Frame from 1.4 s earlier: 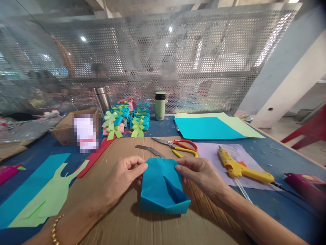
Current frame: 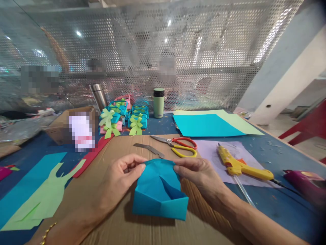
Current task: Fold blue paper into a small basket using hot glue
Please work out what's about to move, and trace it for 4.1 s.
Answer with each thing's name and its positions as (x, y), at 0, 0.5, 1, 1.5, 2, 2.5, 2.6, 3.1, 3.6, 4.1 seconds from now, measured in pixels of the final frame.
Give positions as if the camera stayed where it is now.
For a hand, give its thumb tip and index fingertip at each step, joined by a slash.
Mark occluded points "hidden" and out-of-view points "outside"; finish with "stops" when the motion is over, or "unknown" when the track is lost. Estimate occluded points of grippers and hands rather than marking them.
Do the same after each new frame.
folded blue paper basket: (160, 189) (157, 198) (159, 191) (157, 197) (155, 198) (154, 201) (154, 200) (153, 201) (155, 196) (156, 197)
left hand: (148, 164)/(148, 163) (158, 176)/(152, 180) (150, 167)/(147, 170) (157, 176)/(151, 178) (157, 175)/(151, 178) (155, 176)/(149, 176) (156, 176)/(151, 175) (155, 176)/(148, 176) (153, 173)/(152, 169) (153, 171)/(151, 168)
right hand: (171, 167)/(167, 166) (168, 173)/(164, 175) (170, 168)/(169, 173) (168, 173)/(165, 175) (168, 173)/(166, 177) (167, 175)/(165, 178) (167, 175)/(166, 177) (166, 177)/(164, 179) (167, 172)/(162, 171) (168, 172)/(163, 170)

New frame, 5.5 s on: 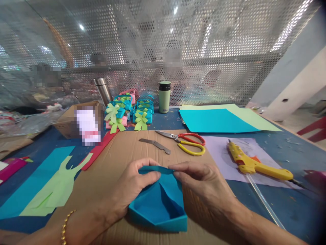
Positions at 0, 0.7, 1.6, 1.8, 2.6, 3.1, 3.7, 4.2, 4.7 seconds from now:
folded blue paper basket: (159, 198) (158, 200) (160, 198) (161, 198) (161, 201) (160, 199) (161, 205) (168, 212) (168, 209)
left hand: (163, 174)/(159, 172) (163, 174)/(158, 173) (156, 174)/(160, 172) (155, 176)/(159, 173) (164, 173)/(156, 176) (160, 174)/(157, 168) (161, 179)/(160, 175) (167, 185)/(168, 176) (163, 175)/(151, 192)
right hand: (172, 173)/(167, 170) (174, 174)/(167, 173) (178, 173)/(169, 174) (178, 174)/(170, 174) (177, 174)/(169, 178) (179, 168)/(169, 161) (171, 175)/(178, 189) (165, 181)/(170, 193) (168, 177)/(172, 190)

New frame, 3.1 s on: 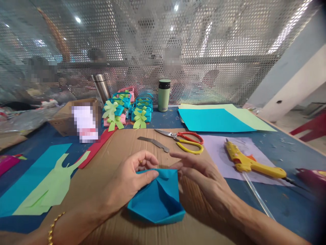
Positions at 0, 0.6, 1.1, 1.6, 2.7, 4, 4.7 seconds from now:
folded blue paper basket: (158, 197) (160, 203) (167, 210) (167, 207) (169, 199) (163, 199) (160, 209)
left hand: (159, 172)/(156, 166) (160, 177)/(159, 173) (166, 183)/(167, 174) (162, 173)/(150, 189) (159, 168)/(153, 182) (160, 172)/(155, 181) (167, 177)/(162, 187)
right hand: (178, 166)/(168, 159) (170, 173)/(177, 187) (164, 179)/(168, 191) (167, 175)/(171, 188) (171, 172)/(179, 186) (173, 168)/(186, 185) (168, 173)/(181, 189)

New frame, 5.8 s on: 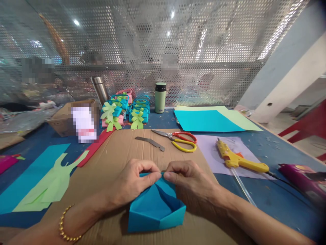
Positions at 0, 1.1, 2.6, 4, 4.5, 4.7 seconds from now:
folded blue paper basket: (157, 203) (158, 193) (170, 173) (153, 156) (152, 158) (154, 160)
left hand: (162, 174)/(159, 183) (159, 170)/(155, 180) (159, 173)/(161, 151) (150, 166)/(151, 139) (154, 171)/(151, 140) (154, 175)/(152, 142)
right hand: (162, 174)/(170, 185) (164, 174)/(166, 179) (176, 157)/(177, 168) (167, 167)/(158, 166) (155, 172)/(152, 177) (151, 173)/(157, 184)

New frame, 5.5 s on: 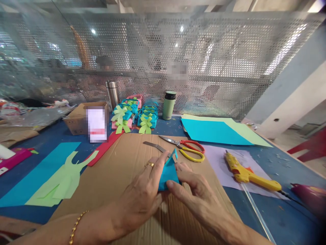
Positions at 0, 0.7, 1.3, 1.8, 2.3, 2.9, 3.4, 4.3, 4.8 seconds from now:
folded blue paper basket: (168, 174) (169, 170) (168, 172) (169, 173) (170, 173) (169, 167) (167, 161) (174, 162) (163, 162)
left hand: (163, 186)/(169, 153) (167, 184)/(173, 166) (156, 171)/(161, 187) (156, 180)/(168, 180) (168, 187)/(174, 166) (167, 175)/(171, 164) (162, 166)/(165, 167) (169, 167)/(170, 159) (168, 167)/(167, 156)
right hand: (166, 181)/(169, 196) (168, 177)/(170, 193) (167, 178)/(167, 194) (166, 177)/(161, 188) (169, 175)/(166, 190) (173, 178)/(168, 168) (200, 159)/(192, 151) (184, 170)/(180, 168) (180, 171)/(178, 163)

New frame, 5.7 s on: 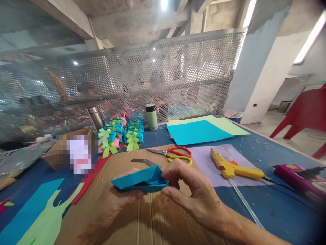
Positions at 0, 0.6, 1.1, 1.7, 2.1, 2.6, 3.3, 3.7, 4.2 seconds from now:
folded blue paper basket: (141, 180) (144, 183) (141, 177) (144, 179) (143, 179) (148, 174) (148, 174) (149, 174) (147, 176)
left hand: (146, 189)/(145, 185) (143, 190)/(145, 185) (143, 179)/(142, 166) (145, 184)/(146, 172) (145, 185)/(148, 169) (149, 188)/(144, 190) (147, 182)/(141, 186) (148, 182)/(144, 187) (144, 178)/(147, 175)
right hand: (163, 189)/(164, 181) (161, 183)/(168, 185) (156, 190)/(159, 194) (153, 186)/(162, 196) (154, 187)/(163, 197) (155, 182)/(166, 192) (153, 189)/(163, 192) (153, 186)/(168, 195) (157, 176)/(168, 190)

